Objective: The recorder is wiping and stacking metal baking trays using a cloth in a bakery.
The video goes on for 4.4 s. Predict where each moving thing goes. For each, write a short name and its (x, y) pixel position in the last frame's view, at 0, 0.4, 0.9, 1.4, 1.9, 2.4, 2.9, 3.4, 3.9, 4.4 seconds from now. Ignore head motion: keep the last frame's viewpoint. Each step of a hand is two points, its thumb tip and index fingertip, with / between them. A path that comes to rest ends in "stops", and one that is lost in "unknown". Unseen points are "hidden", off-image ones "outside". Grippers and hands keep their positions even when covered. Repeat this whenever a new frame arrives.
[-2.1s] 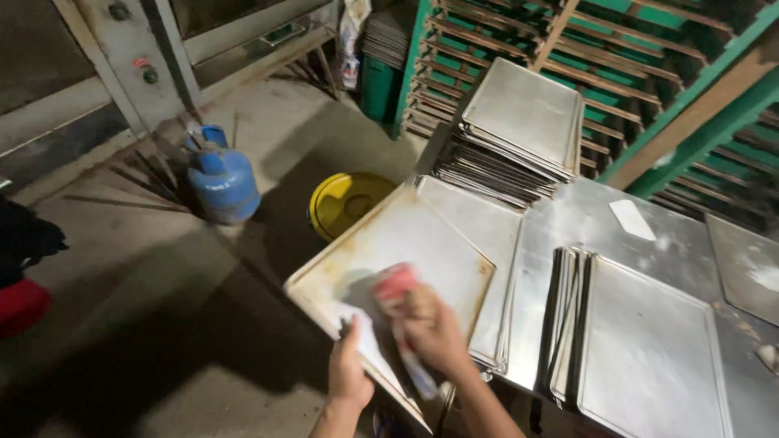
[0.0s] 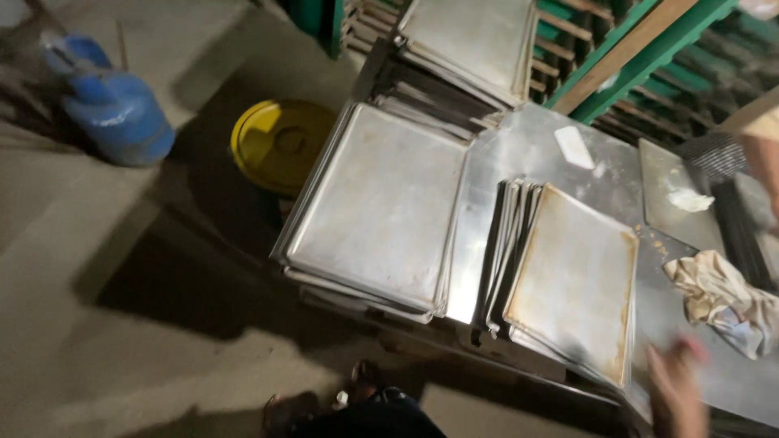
red and beige wiping cloth: (689, 353) (378, 261) (351, 292) (354, 283) (431, 153) (411, 183) (317, 282) (343, 156) (367, 129) (283, 260)
silver metal baking tray: (380, 204) (380, 204) (327, 225) (360, 177) (367, 178) (360, 200) (348, 210) (357, 205) (365, 204) (361, 211)
left hand: (261, 427)/(266, 420) (343, 323)/(346, 322) (337, 295)/(330, 293) (341, 307)/(315, 304) (341, 299)/(290, 307) (344, 292)/(290, 292) (345, 298)/(301, 288) (342, 297)/(288, 300) (338, 289)/(288, 294) (340, 295)/(304, 279)
right hand: (629, 328)/(634, 330) (377, 275)/(381, 249) (365, 311)/(357, 274) (352, 306)/(360, 268) (440, 161)/(436, 144) (421, 197)/(417, 170) (335, 294)/(313, 269) (356, 169)/(346, 148) (374, 139)/(370, 119) (298, 263)/(292, 242)

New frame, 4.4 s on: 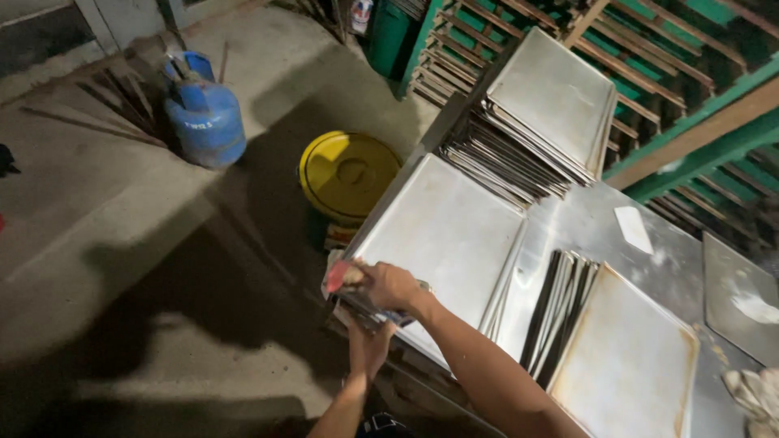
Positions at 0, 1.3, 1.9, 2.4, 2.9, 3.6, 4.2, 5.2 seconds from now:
red and beige wiping cloth: (349, 279) (521, 201) (386, 287) (449, 167) (401, 305) (507, 354) (502, 362) (560, 402)
silver metal baking tray: (436, 249) (435, 261) (446, 252) (436, 265) (440, 248) (440, 248) (442, 256) (465, 269)
left hand: (391, 322)/(358, 298) (391, 333)/(337, 327) (383, 338)/(359, 301) (384, 327)/(345, 306) (383, 321)/(369, 310) (396, 288)/(394, 262) (367, 261)/(360, 254) (411, 338)/(450, 320)
right hand: (364, 284)/(360, 263) (523, 210)/(532, 202) (394, 315)/(378, 281) (455, 181)/(458, 161) (414, 323)/(408, 296) (510, 349)/(510, 343) (508, 357)/(504, 352) (573, 400)/(559, 389)

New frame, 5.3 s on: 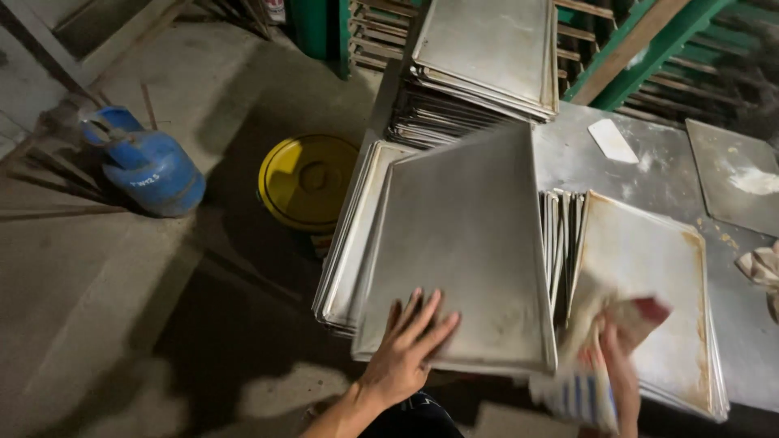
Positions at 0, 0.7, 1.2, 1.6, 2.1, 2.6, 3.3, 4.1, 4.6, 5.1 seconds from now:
red and beige wiping cloth: (599, 343) (368, 293) (443, 182) (293, 359) (377, 178) (323, 317) (623, 427) outside (763, 405) (714, 363)
silver metal baking tray: (456, 249) (380, 271) (368, 282) (383, 277) (377, 305) (353, 278) (587, 230) (674, 317) (665, 294) (646, 288)
left hand: (431, 344)/(454, 315) (357, 352)/(367, 334) (359, 362)/(356, 347) (368, 387)/(370, 352) (356, 383)/(348, 368) (331, 360)/(331, 350) (528, 349)/(548, 319) (681, 418)/(699, 398) (597, 316)/(555, 275) (609, 329)/(568, 288)
right hand: (611, 325)/(596, 317) (371, 318)/(367, 284) (442, 192)/(450, 176) (320, 382)/(290, 351) (377, 189)/(384, 171) (329, 338)/(327, 302) (645, 415)/(617, 407) outside outside/(777, 399) (717, 323)/(711, 325)

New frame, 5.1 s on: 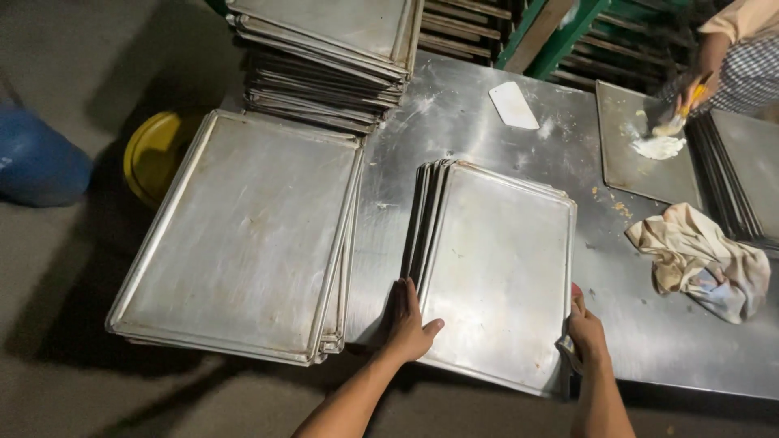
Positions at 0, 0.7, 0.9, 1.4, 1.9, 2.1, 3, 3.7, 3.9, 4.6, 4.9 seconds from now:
red and beige wiping cloth: (570, 338) (538, 245) (356, 222) (198, 277) (169, 325) (169, 320) (297, 136) (125, 305) (153, 229) (197, 158) (127, 281)
silver metal baking tray: (497, 270) (482, 252) stops
silver metal baking tray: (243, 231) (243, 231) (243, 231) (243, 231) (240, 226) (227, 229) (234, 250) (241, 224) (250, 240) (209, 245) (204, 238)
left hand: (441, 319)/(404, 278) (330, 363)/(336, 348) (231, 378)/(236, 368) (203, 330)/(207, 332) (205, 337)/(197, 335) (191, 339)/(178, 333) (202, 339)/(200, 341) (200, 335)/(199, 346) (213, 336)/(212, 346) (170, 335)/(174, 344) (174, 335)/(175, 361)
right hand: (573, 298)/(573, 300) (537, 243)/(540, 233) (357, 240)/(369, 208) (203, 305)/(207, 268) (180, 353)/(172, 313) (180, 347)/(172, 309) (294, 152)/(293, 125) (141, 326)/(122, 306) (164, 246)/(153, 226) (195, 167)/(207, 158) (125, 299)/(124, 287)

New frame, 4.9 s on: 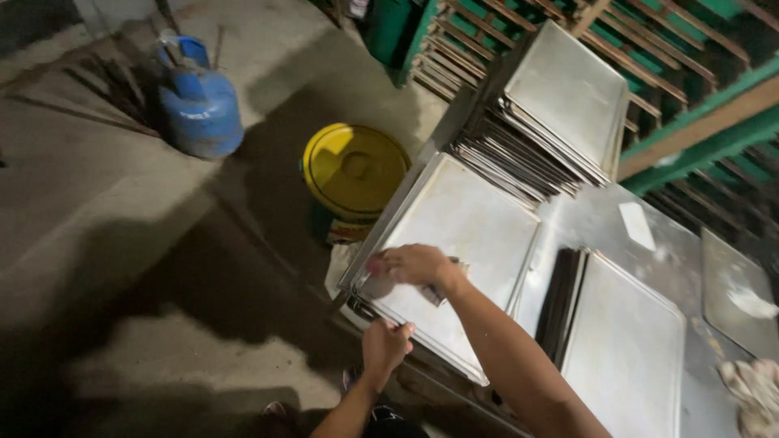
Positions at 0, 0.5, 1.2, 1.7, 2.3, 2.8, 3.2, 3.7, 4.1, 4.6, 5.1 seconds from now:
red and beige wiping cloth: (387, 268) (454, 339) (512, 266) (490, 240) (498, 168) (440, 263) (539, 335) (523, 341) (511, 351) (512, 359) (574, 390)
silver metal baking tray: (450, 255) (455, 247) (456, 250) (451, 257) (453, 265) (468, 238) (468, 238) (472, 240) (467, 246) (469, 251) (509, 266)
left hand: (413, 324)/(405, 345) (416, 320)/(414, 326) (415, 325)/(404, 330) (407, 330)/(399, 333) (406, 323)/(397, 329) (421, 315)/(407, 331) (457, 337)/(457, 290) (410, 261)/(404, 239) (396, 247)/(386, 239) (455, 323)/(452, 285) (464, 346)/(498, 309)
right hand: (386, 281)/(378, 270) (462, 346)/(453, 327) (518, 269)/(524, 266) (483, 253)/(502, 228) (499, 182)/(496, 164) (443, 280)/(444, 253) (550, 324)/(551, 315) (533, 331)/(531, 321) (525, 343)/(525, 333) (526, 349)/(524, 339) (596, 384)/(582, 367)

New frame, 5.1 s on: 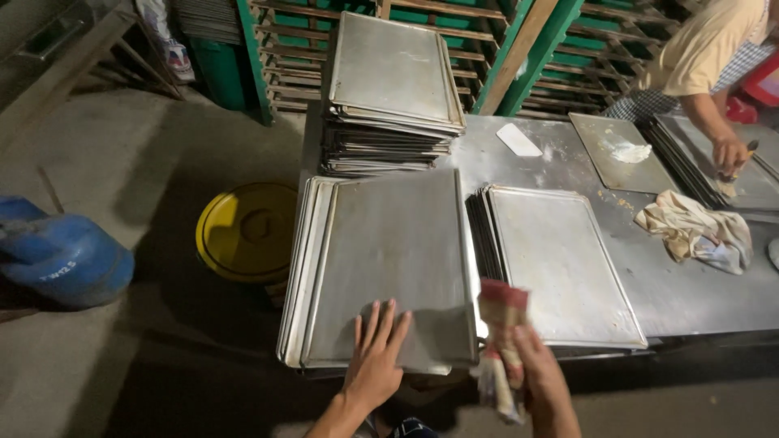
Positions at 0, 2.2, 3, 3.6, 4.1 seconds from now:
red and beige wiping cloth: (502, 341) (332, 194) (439, 373) (538, 369) (581, 367)
silver metal baking tray: (392, 268) (332, 298) (409, 251) (481, 309) (568, 267)
left hand: (396, 361)/(406, 310) (318, 402)/(315, 393) (414, 355)/(413, 285) (551, 408)/(572, 382) (544, 417)/(517, 379)
right hand: (511, 327)/(501, 313) (325, 199)/(327, 185) (446, 378)/(451, 306) (531, 390)/(522, 380) (611, 337)/(596, 336)

